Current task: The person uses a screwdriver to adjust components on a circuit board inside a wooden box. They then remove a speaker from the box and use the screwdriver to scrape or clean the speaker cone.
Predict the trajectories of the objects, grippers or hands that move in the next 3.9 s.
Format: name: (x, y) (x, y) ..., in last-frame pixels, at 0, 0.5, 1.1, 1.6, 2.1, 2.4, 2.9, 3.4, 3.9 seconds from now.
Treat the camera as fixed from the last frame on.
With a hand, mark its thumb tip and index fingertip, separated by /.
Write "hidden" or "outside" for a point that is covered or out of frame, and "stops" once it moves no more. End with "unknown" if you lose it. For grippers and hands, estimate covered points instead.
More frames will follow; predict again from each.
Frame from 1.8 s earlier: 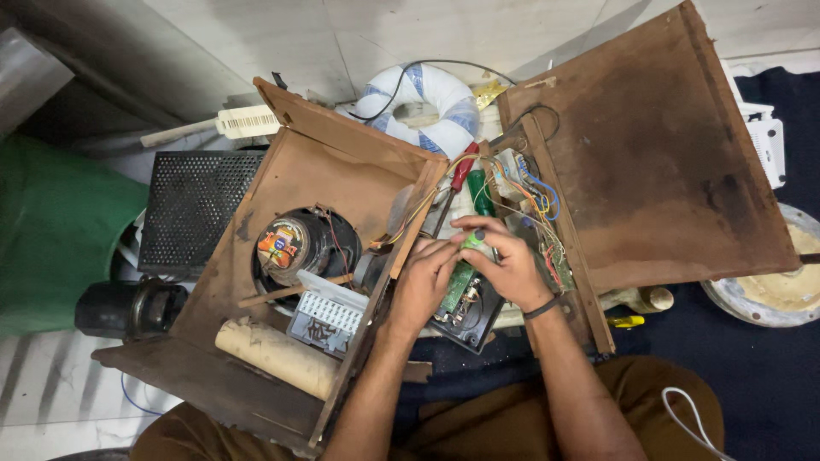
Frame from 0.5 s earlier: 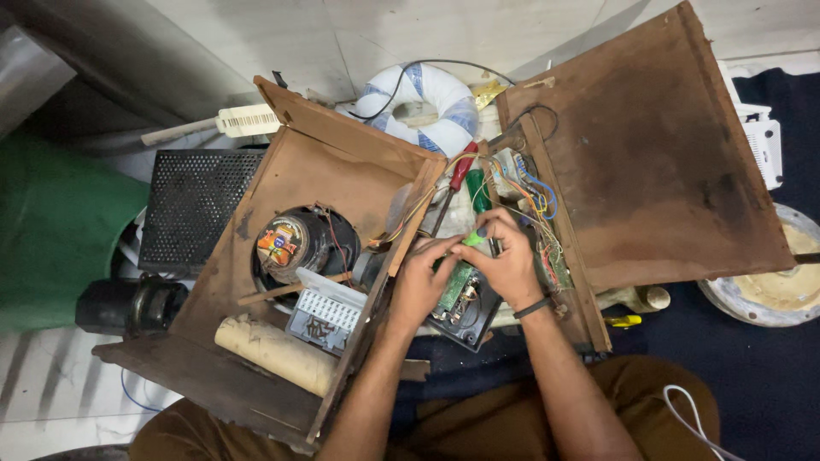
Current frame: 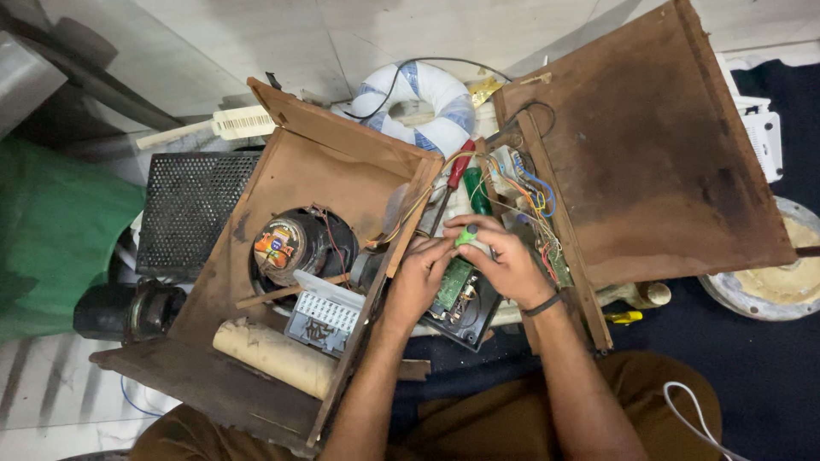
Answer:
right hand: (459, 253)/(449, 234) (449, 248)/(473, 239) (460, 250)/(448, 236) (463, 249)/(457, 235) (458, 255)/(453, 234) (455, 254)/(450, 243) (450, 250)/(459, 233) (456, 250)/(451, 237) (452, 258)/(444, 240)

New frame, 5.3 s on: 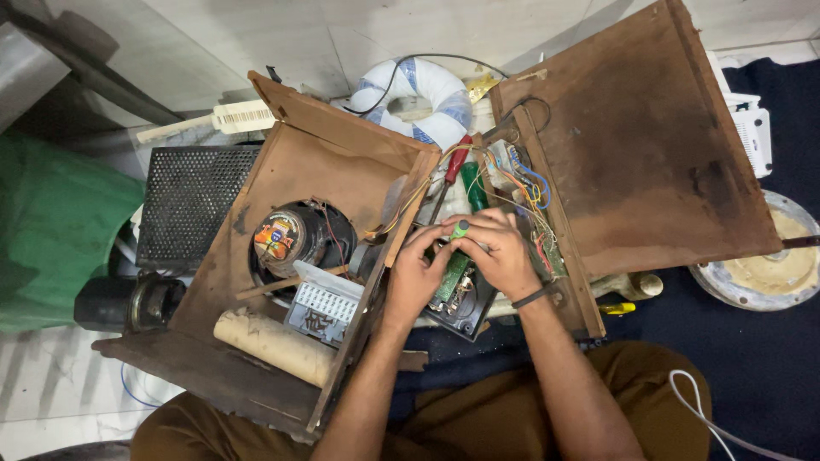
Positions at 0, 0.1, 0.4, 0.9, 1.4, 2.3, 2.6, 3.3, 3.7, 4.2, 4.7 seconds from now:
light green screwdriver: (457, 232) (456, 231) (453, 235) (455, 236) (453, 226) (451, 237) (449, 231) (450, 240) (449, 232) (497, 214) (476, 255)
left hand: (454, 249)/(451, 229) (454, 250)/(448, 226) (449, 248)/(446, 235) (452, 249)/(456, 230) (450, 244)/(442, 231) (452, 248)/(443, 248) (447, 247)/(444, 240) (451, 250)/(444, 240) (444, 246)/(441, 229) (443, 264)/(444, 242) (454, 281)/(426, 248)
right hand: (454, 244)/(448, 233) (450, 243)/(450, 230) (447, 246)/(443, 229) (456, 248)/(446, 238) (449, 240)/(449, 225) (453, 246)/(446, 234) (446, 244)/(455, 226) (449, 250)/(442, 237) (437, 242)/(442, 224) (486, 219)/(479, 211) (470, 261)/(474, 243)

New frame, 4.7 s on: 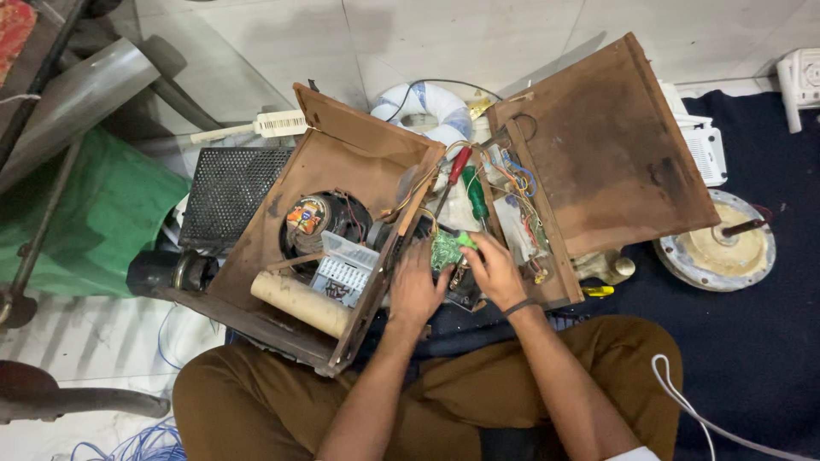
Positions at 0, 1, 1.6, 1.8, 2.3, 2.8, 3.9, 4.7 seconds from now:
light green screwdriver: (469, 243) (482, 244) (478, 243) (483, 241) (506, 229) (512, 233) (511, 239) (482, 246)
left hand: (449, 268)/(426, 238) (443, 268)/(423, 234) (431, 265)/(423, 230) (438, 270)/(419, 231) (459, 317)/(453, 250) (452, 315)/(452, 252) stops
right hand: (463, 248)/(467, 233) (472, 258)/(463, 254) (467, 250)/(467, 253) (470, 247)/(468, 241) (491, 226)/(478, 226) (497, 223)/(480, 222) (497, 228)/(484, 223) (465, 236)/(466, 229)

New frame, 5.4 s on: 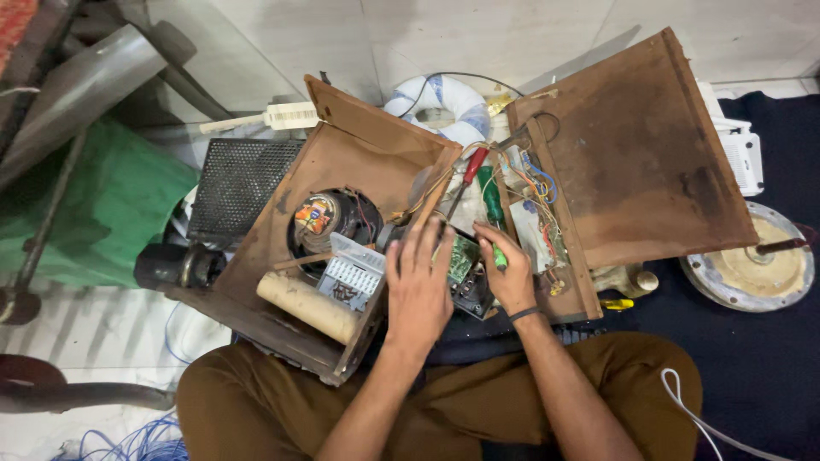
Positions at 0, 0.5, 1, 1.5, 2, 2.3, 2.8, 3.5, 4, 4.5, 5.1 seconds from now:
light green screwdriver: (496, 254) (487, 269) (454, 305) (433, 313) (434, 321) (447, 312) (445, 313) (434, 311) (435, 308) (434, 312) (433, 316)
left hand: (437, 279)/(446, 231) (396, 277)/(396, 228) (392, 282)/(396, 241) (390, 285)/(397, 243) (398, 290)/(408, 241) (416, 267)/(415, 218) (419, 275)/(415, 225) (416, 271)/(411, 224) (420, 270)/(410, 225) (415, 273)/(407, 227) (413, 266)/(408, 229)
right hand: (482, 242)/(478, 226) (477, 257)/(466, 240) (441, 291)/(435, 279) (427, 310)/(418, 282) (416, 315)/(417, 295) (434, 299)/(436, 283) (434, 301)/(434, 283) (433, 312)/(430, 288) (436, 313)/(430, 283) (434, 315)/(429, 289) (433, 320)/(426, 294)

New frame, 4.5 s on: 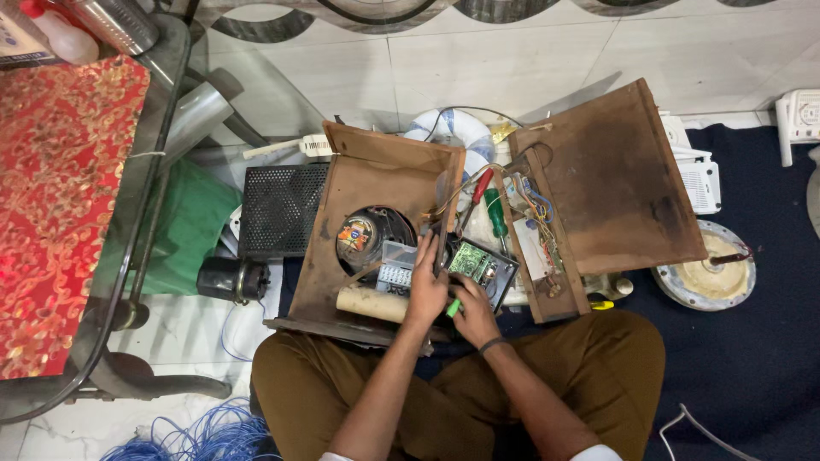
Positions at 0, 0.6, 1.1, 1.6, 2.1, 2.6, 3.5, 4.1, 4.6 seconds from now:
light green screwdriver: (455, 306) (454, 309) (456, 306) (459, 306) (462, 307) (490, 283) (543, 274) (537, 265) (551, 274)
clear plastic screwdriver bit case: (396, 269) (396, 269) (413, 272) (398, 260) (392, 247) (422, 227) (506, 258) (499, 251) (507, 247)
left hand: (441, 273)/(435, 235) (440, 267)/(436, 237) (400, 251)/(401, 236) (367, 239)/(385, 221) (359, 223)/(378, 205) (391, 211)/(395, 184) (481, 243)/(486, 243) (487, 260)/(463, 240) (483, 248)/(474, 230)
right hand: (455, 308)/(451, 286) (454, 313)/(448, 291) (451, 301)/(449, 285) (449, 299)/(450, 285) (449, 299)/(449, 284) (478, 275)/(473, 259) (527, 261)/(524, 253) (524, 255)/(518, 248) (532, 260)/(530, 240)

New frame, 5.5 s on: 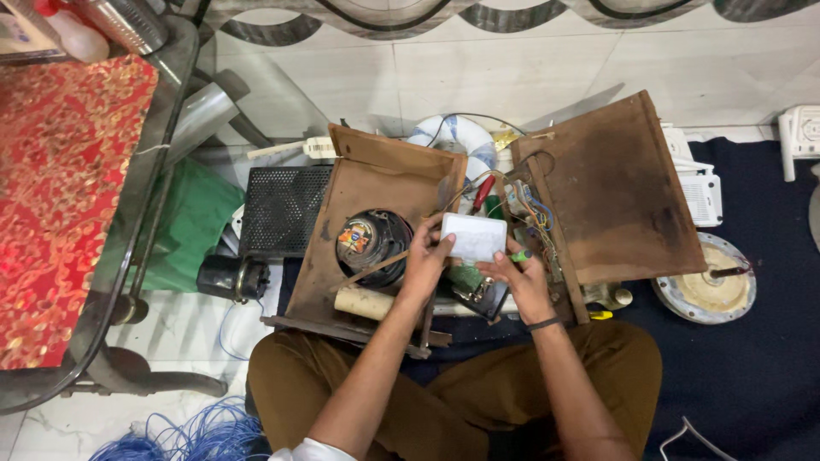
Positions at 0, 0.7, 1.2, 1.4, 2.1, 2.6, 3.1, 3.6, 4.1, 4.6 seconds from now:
light green screwdriver: (519, 256) (510, 253) (566, 267) (595, 270) (640, 239) (623, 215) (620, 215) (604, 214) (472, 245) (435, 260)
clear plastic screwdriver bit case: (473, 238) (463, 230) (519, 233) (540, 237) (586, 221) (589, 213) (590, 211) (590, 205) (583, 214) (583, 214)
left hand: (453, 236)/(447, 217) (440, 230)/(435, 212) (500, 231)/(494, 211) (524, 231)/(519, 214) (571, 221)/(558, 202) (579, 216)/(571, 192) (583, 227)/(572, 198) (580, 221)/(578, 213) (433, 213)/(429, 196) (330, 260)/(302, 247)
right hand: (497, 254)/(492, 235) (486, 244)/(486, 224) (545, 253)/(555, 227) (571, 251)/(576, 230) (620, 229)/(615, 228) (605, 222)/(626, 228) (600, 223)/(624, 231) (595, 212)/(610, 203) (472, 252)/(472, 231) (421, 275)/(451, 235)

